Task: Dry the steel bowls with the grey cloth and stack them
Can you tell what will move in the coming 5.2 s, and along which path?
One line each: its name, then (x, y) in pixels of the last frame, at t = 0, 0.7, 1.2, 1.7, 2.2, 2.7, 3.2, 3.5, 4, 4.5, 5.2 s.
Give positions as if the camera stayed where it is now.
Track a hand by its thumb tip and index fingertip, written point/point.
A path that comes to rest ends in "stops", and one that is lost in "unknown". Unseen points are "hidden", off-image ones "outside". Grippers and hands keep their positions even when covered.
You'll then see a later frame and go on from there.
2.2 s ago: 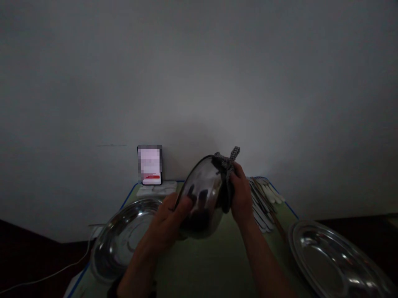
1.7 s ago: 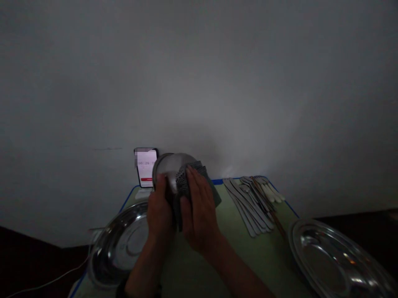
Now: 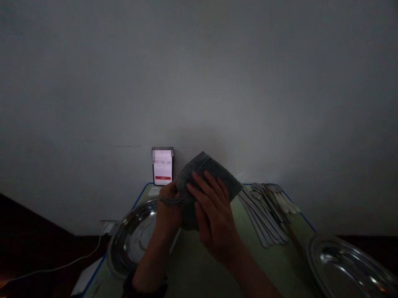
steel bowl: hidden (190, 180) (200, 193) (213, 209) (196, 178) (203, 180) (213, 188) (214, 187) (210, 188) (194, 172) (196, 173)
grey cloth: (204, 178) (215, 176) (210, 179) (237, 180) (233, 174) (217, 172) (249, 185) (232, 172) (237, 171) (209, 178) (210, 179)
left hand: (192, 180)/(194, 192) (161, 171)/(173, 167) unknown
right hand: (197, 206)/(190, 181) (213, 193)/(229, 165) (205, 198)/(200, 175) (241, 178)/(232, 165) (238, 178)/(231, 162) (213, 200)/(224, 169) (251, 174)/(237, 160) (232, 185)/(238, 158) (243, 174)/(235, 162) (197, 203)/(204, 175) (201, 202)/(207, 174)

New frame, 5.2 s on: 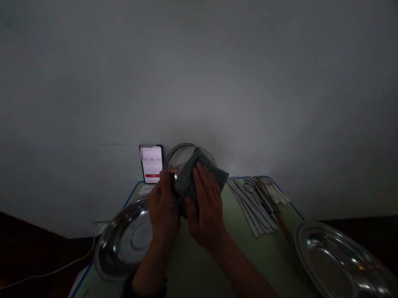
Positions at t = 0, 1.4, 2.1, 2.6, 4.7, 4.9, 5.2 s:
steel bowl: (184, 170) hidden (196, 185) (182, 166) (184, 179) (182, 172) (202, 174)
grey cloth: (198, 175) (201, 171) (226, 167) (204, 168) (211, 170) (204, 173) (232, 180)
right hand: (189, 200)/(194, 171) (201, 191)/(194, 171) (229, 173)/(223, 157) (189, 194)/(213, 166) (214, 179)/(215, 159) (203, 184)/(200, 164) (234, 167)/(221, 159)

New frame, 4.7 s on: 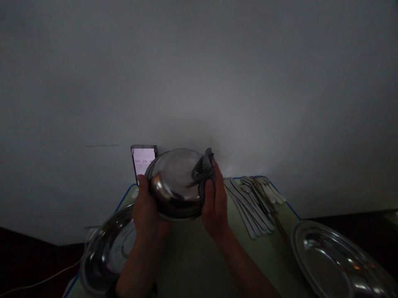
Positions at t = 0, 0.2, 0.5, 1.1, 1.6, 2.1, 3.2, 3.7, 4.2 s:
steel bowl: (177, 183) (176, 175) (197, 176) (217, 178) (189, 172) (215, 188) (208, 191) (211, 206) (191, 179)
grey cloth: (206, 172) (198, 176) (227, 183) (251, 166) (260, 157) (209, 180) (197, 202) (209, 167) (212, 169)
left hand: (144, 174)/(158, 172) (169, 176)/(176, 184) (212, 199)/(217, 190) (194, 186)/(186, 164) (168, 174)/(172, 164) (195, 182)/(198, 167) (181, 175)/(195, 172) (187, 176)/(201, 175) (166, 177)/(164, 157)
right hand: (209, 182)/(211, 161) (197, 188)/(195, 166) (230, 169)/(217, 161) (240, 168)/(238, 162) (256, 162)/(255, 155) (207, 189)/(193, 172) (207, 185)/(182, 177) (204, 187)/(199, 162) (209, 184)/(211, 163)

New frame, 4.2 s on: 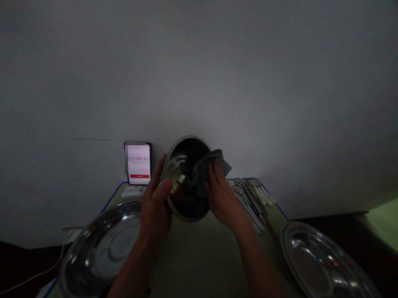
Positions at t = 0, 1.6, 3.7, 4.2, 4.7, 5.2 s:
steel bowl: (188, 178) (182, 186) (194, 176) (179, 172) (202, 187) (202, 189)
grey cloth: (208, 170) (182, 184) (180, 181) (179, 189) (199, 174) (199, 175)
left hand: (164, 175)/(161, 154) (159, 170)/(167, 161) (159, 172)/(173, 169) (158, 165)/(164, 156) (177, 168)/(185, 166) (181, 170)/(184, 163)
right hand: (205, 184)/(208, 164) (194, 185)/(199, 167) (170, 202)/(167, 166) (185, 204)/(177, 185) (200, 187)/(198, 160) (198, 189)/(198, 162)

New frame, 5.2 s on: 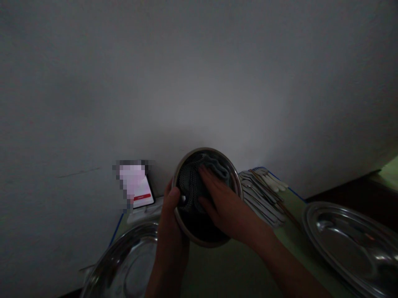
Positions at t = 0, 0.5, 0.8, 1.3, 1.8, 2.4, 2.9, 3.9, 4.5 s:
steel bowl: (206, 197) (206, 197) (206, 197) (207, 196) (195, 188) (192, 188) (168, 184) (194, 191) (224, 202)
grey cloth: (200, 182) (201, 183) (200, 182) (200, 182) (181, 213) (205, 228) (226, 240) (218, 261) (218, 261)
left hand: (178, 183)/(181, 174) (177, 183)/(182, 174) (177, 184)/(181, 174) (178, 184)/(182, 174) (163, 183)/(175, 183) (162, 183)/(177, 183) (142, 185)/(152, 176) (166, 186)/(172, 171) (208, 189)/(206, 176)

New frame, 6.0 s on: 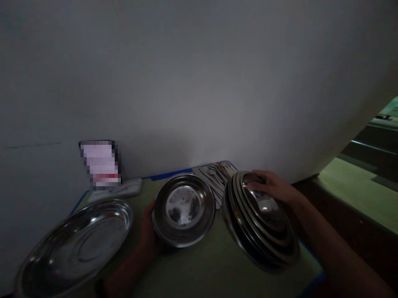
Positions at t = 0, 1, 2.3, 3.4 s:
steel bowl: (184, 210) (183, 232) hidden (182, 223)
stack of nested steel bowls: (261, 218) (193, 202) hidden (182, 200)
right hand: (247, 184)/(247, 184) (200, 174)/(206, 173) (195, 180)/(197, 169) (205, 178)/(199, 173)

